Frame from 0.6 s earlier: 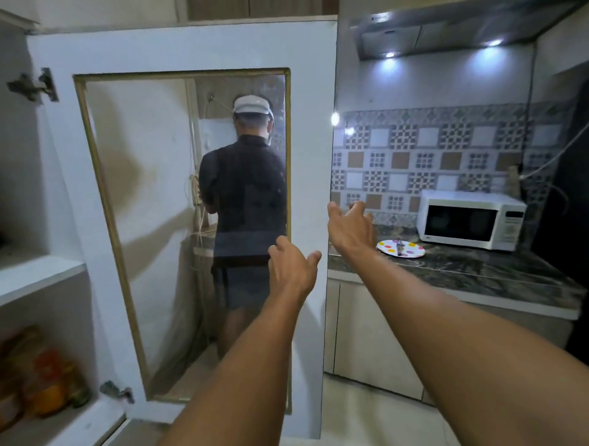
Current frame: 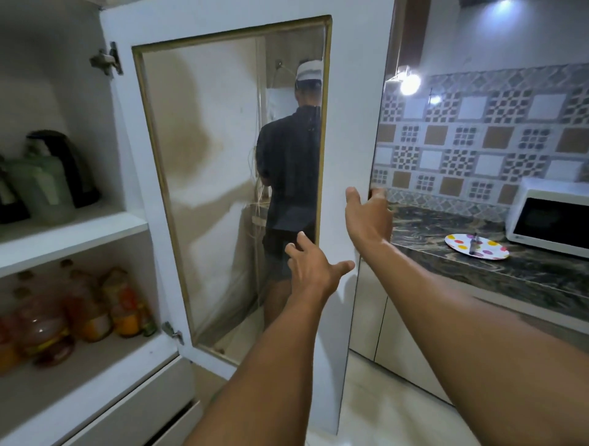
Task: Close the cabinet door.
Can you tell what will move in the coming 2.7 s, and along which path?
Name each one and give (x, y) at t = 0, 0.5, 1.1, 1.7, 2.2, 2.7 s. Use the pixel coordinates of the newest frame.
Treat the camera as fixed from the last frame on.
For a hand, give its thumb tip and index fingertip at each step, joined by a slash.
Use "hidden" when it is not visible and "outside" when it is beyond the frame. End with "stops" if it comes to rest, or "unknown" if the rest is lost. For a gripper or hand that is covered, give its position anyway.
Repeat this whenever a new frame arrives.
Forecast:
glass-paneled wooden cabinet door: (247, 211) (186, 229) (9, 314) (8, 256) (21, 224) (17, 226)
left hand: (350, 259)/(298, 231) (318, 321)/(243, 259) outside outside outside outside
right hand: (353, 186)/(366, 190) (275, 218)/(290, 237) outside outside outside outside

